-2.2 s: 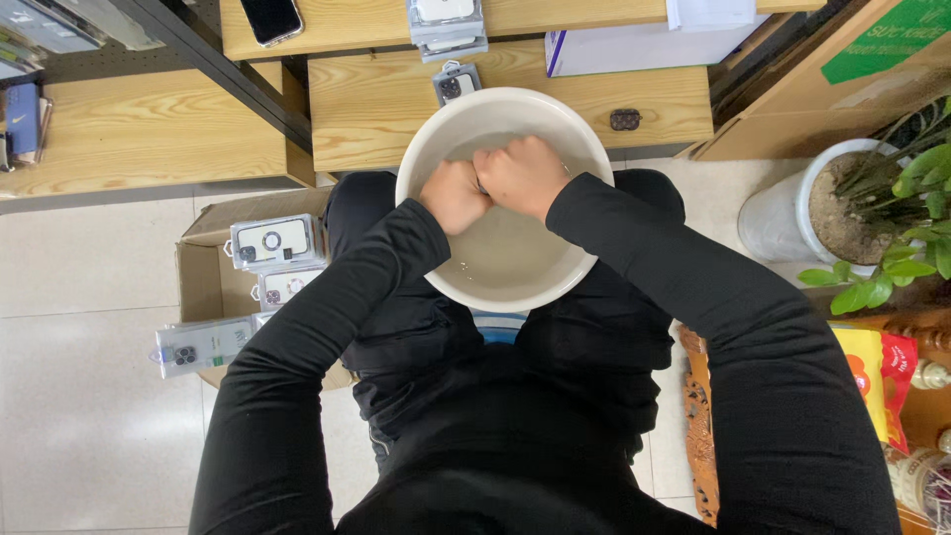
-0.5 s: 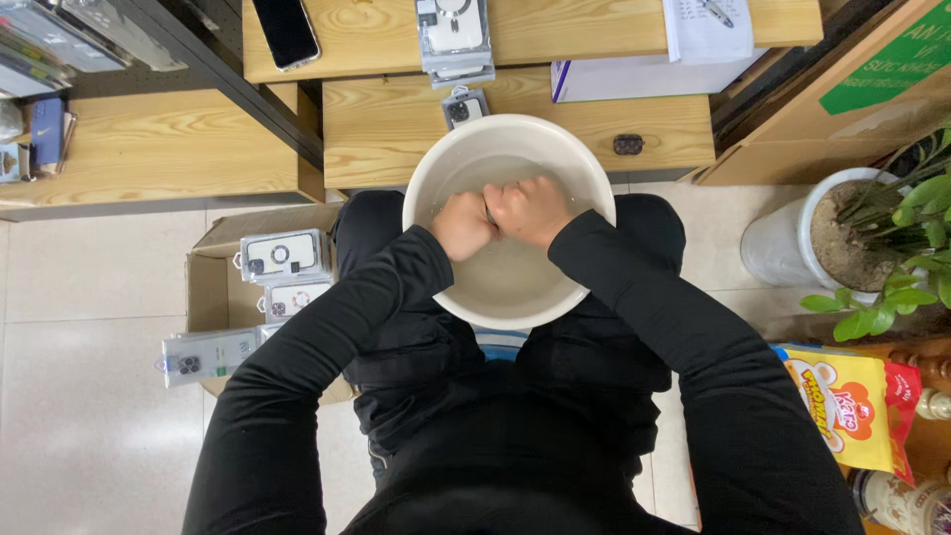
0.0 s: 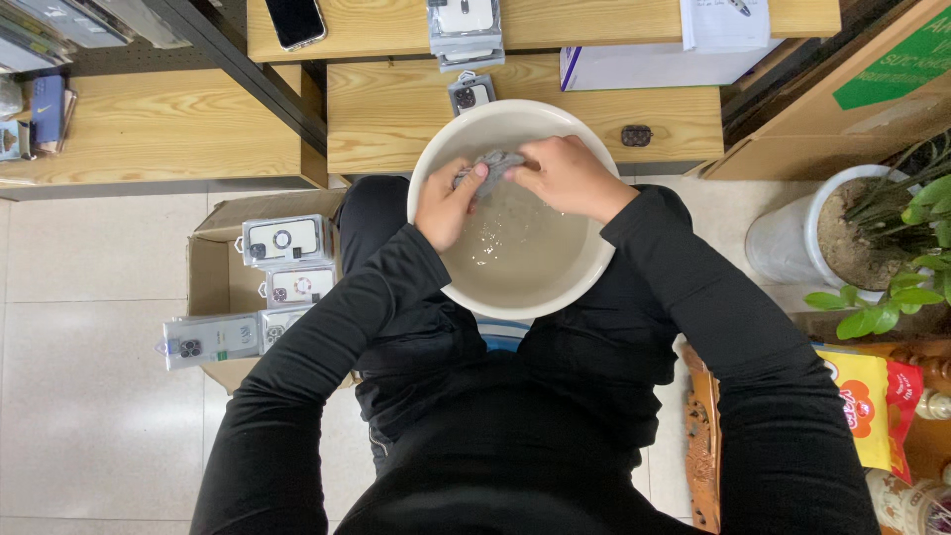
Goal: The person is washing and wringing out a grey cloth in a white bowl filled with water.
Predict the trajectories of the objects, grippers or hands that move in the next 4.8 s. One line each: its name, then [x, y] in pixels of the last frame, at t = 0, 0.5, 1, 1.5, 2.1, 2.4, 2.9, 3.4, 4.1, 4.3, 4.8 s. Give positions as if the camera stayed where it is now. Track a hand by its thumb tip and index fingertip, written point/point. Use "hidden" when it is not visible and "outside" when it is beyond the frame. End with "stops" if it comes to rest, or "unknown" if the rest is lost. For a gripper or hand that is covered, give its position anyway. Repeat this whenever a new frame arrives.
grey cloth: [492, 169] [487, 181] [492, 200] [475, 181] [444, 166] [447, 167] [463, 153] [443, 176] [473, 181] [471, 160] [490, 164]
white plastic bowl: [513, 210] [513, 210] [513, 210] [518, 208] [623, 140] [706, 127] [744, 179] [717, 207] [702, 217] stops
left hand: [484, 172]/[484, 192] [498, 196]/[487, 181] [491, 213]/[486, 190] [480, 193]/[471, 172] [437, 168]/[420, 166] [441, 164]/[426, 160] [455, 157]/[450, 145] [437, 190]/[430, 160] [477, 195]/[463, 168] [484, 190]/[460, 154] [487, 179]/[482, 135]
right hand: [514, 179]/[522, 173] [498, 175]/[494, 151] [540, 105]/[548, 93] [572, 161]/[586, 156] [701, 161]/[706, 149] [756, 189]/[767, 177] [763, 247]/[772, 251] [703, 266]/[710, 276] [678, 293]/[688, 306] [739, 206]/[751, 211] [503, 165]/[499, 141]

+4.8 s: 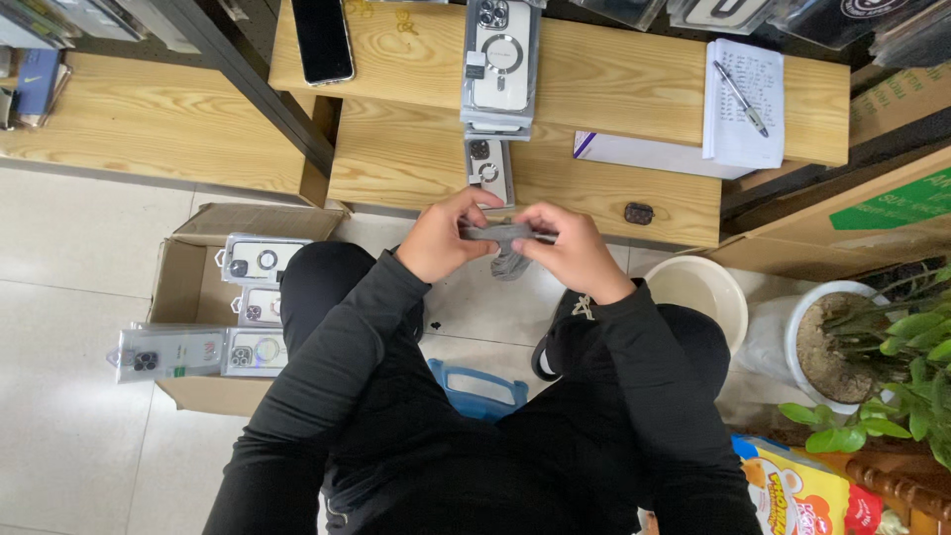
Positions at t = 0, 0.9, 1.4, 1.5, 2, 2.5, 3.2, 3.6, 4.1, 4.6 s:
grey cloth: [504, 244] [519, 230] [553, 220] [549, 213] [587, 186] [573, 215] [537, 166] [530, 169] [542, 141] [551, 128]
left hand: [498, 257]/[500, 212] [504, 218]/[528, 216] [529, 199]/[564, 171] [514, 177]/[553, 142] [568, 248]/[579, 213] [520, 202]/[531, 193] [433, 104]/[448, 104] [449, 151]/[432, 124] [444, 137]/[430, 75] [386, 157]/[388, 72]
right hand: [518, 249]/[517, 223] [581, 172]/[598, 159] [599, 174]/[603, 158] [603, 176]/[606, 161] [641, 230]/[635, 221] [643, 175]/[624, 171] [679, 149]/[599, 139] [621, 180]/[617, 176] [651, 150]/[652, 145] [718, 60]/[815, 43]

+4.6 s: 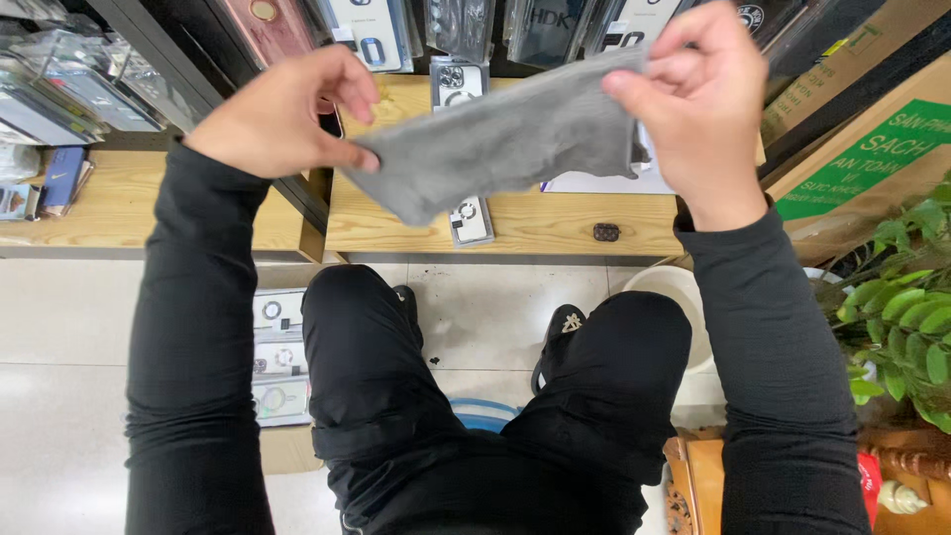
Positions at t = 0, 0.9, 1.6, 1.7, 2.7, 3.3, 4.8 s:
grey cloth: [498, 141] [482, 225] [472, 219] [460, 211] [471, 183] [473, 182] [496, 223]
left hand: [374, 178]/[372, 113] [482, 231]/[481, 172] [454, 185]/[451, 178] [428, 167]/[426, 163] [408, 157]/[392, 156] [406, 153]/[390, 154] [506, 222]/[495, 213]
right hand: [608, 83]/[664, 63] [500, 224]/[497, 180] [507, 241]/[510, 234] [508, 245]/[510, 237] [549, 205]/[549, 193] [571, 198]/[572, 179] [523, 233]/[509, 208]

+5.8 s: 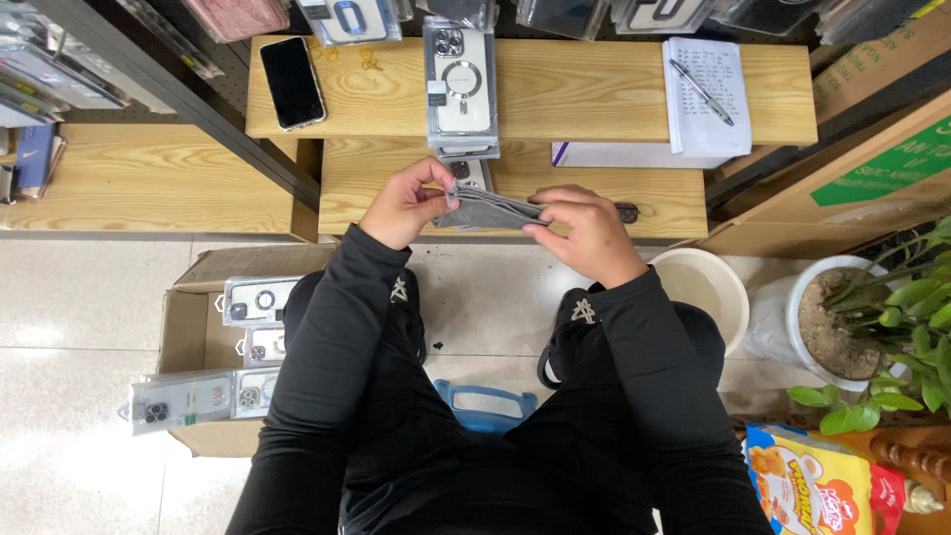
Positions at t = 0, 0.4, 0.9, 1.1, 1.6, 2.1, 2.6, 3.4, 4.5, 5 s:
grey cloth: [490, 210] [497, 230] [485, 230] [481, 204] [509, 212] [511, 214] [528, 208] [639, 157] [621, 151] [579, 181]
packaged clear phone case with silver ring: [470, 177] [470, 177] [470, 177] [470, 177] [470, 177] [470, 177] [470, 177] [476, 183] [561, 238] [482, 246]
left hand: [458, 207]/[452, 191] [466, 235]/[472, 194] [469, 200]/[463, 199] [453, 178]/[447, 184] [477, 176]/[460, 152] [455, 165]/[462, 187] [464, 171]/[460, 145] [475, 213]/[455, 219] [531, 287]/[533, 218] [469, 250]/[494, 208]
right hand: [531, 232]/[546, 234] [534, 230]/[542, 215] [531, 238]/[526, 230] [540, 204]/[546, 189] [539, 195]/[514, 192] [562, 189]/[530, 188] [579, 174]/[533, 179] [667, 154]/[665, 149] [615, 191]/[614, 163] [591, 218]/[602, 190]

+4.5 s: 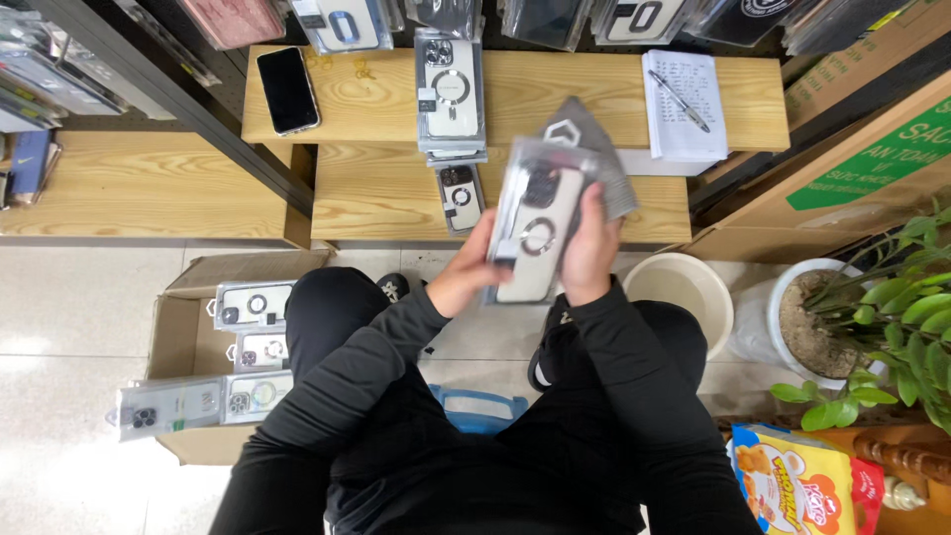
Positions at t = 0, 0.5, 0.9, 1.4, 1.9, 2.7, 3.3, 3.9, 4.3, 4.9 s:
grey cloth: [597, 152] [560, 182] [513, 183] [453, 253] [495, 259] [524, 206] [528, 227] [545, 186] [471, 212] [453, 282]
packaged clear phone case with silver ring: [533, 223] [465, 236] [457, 264] [418, 208] [379, 203] [449, 199] [450, 210] [470, 233] [436, 246] [359, 177]
left hand: [514, 282]/[517, 217] [455, 249]/[480, 208] [482, 258]/[515, 237] [404, 199]/[461, 188] [389, 189]/[395, 147] [509, 270]/[480, 184] [504, 266]/[474, 188] [458, 232]/[486, 207] [435, 205]/[478, 206] [319, 163]/[391, 135]
right hand: [592, 189]/[592, 164] [572, 217]/[583, 190] [473, 265]/[492, 197] [436, 314]/[417, 270] [519, 262]/[520, 239] [544, 205]/[501, 166] [540, 205]/[503, 193] [566, 191]/[552, 159] [449, 276]/[423, 229] [484, 305]/[440, 283]

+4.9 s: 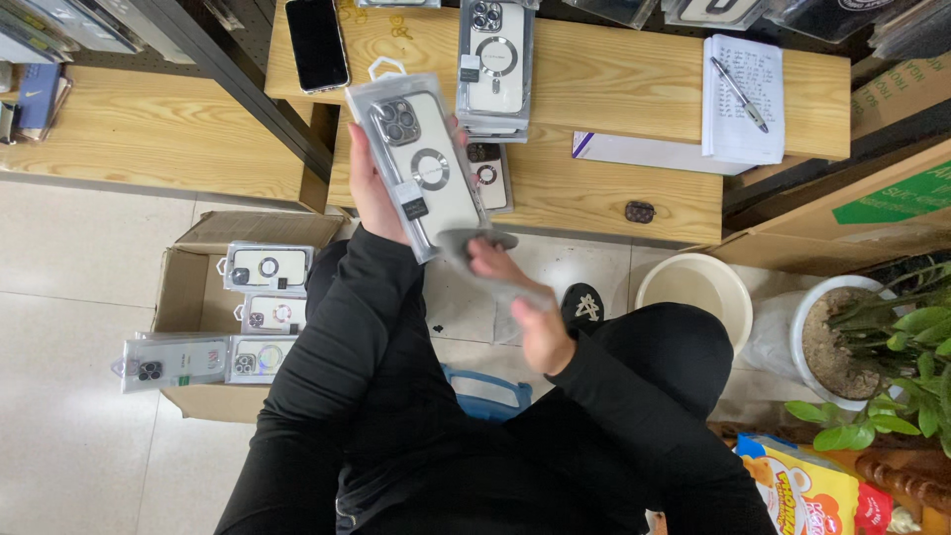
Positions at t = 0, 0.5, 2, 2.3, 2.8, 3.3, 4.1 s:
grey cloth: [487, 275] [536, 197] [604, 207] [583, 207] [515, 303] [577, 208] [528, 256]
packaged clear phone case with silver ring: [419, 163] [501, 271] [489, 231] [510, 254] [432, 176] [512, 235] [427, 156]
left hand: [354, 132]/[433, 107] [493, 200]/[548, 198] [450, 176]/[487, 168] [480, 191]/[507, 186] [388, 153]/[422, 145] [473, 185]/[488, 170] [374, 146]/[425, 104]
right hand: [519, 303]/[472, 274] [498, 259]/[522, 182] [659, 210]/[636, 179] [587, 257]/[574, 189] [552, 338]/[492, 285] [596, 234]/[569, 181] [574, 242]/[566, 211]

